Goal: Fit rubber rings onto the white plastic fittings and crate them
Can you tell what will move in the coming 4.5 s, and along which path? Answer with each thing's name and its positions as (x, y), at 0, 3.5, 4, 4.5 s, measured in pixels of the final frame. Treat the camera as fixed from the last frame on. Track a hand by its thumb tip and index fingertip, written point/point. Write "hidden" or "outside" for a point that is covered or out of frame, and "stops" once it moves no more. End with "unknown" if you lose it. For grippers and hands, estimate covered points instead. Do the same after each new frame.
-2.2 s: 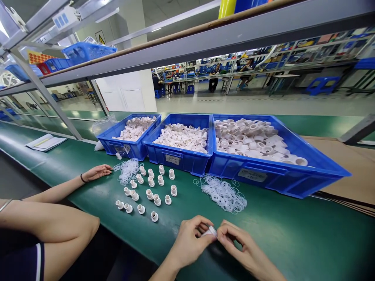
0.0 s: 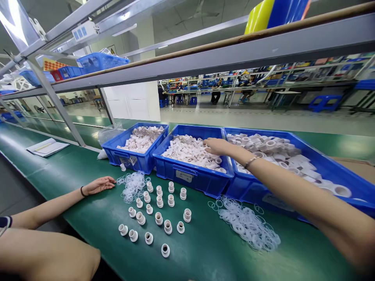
left hand: (113, 180)/(118, 181) (134, 201)/(155, 193) unknown
right hand: (204, 150)/(203, 146) (14, 256)/(43, 247) unknown

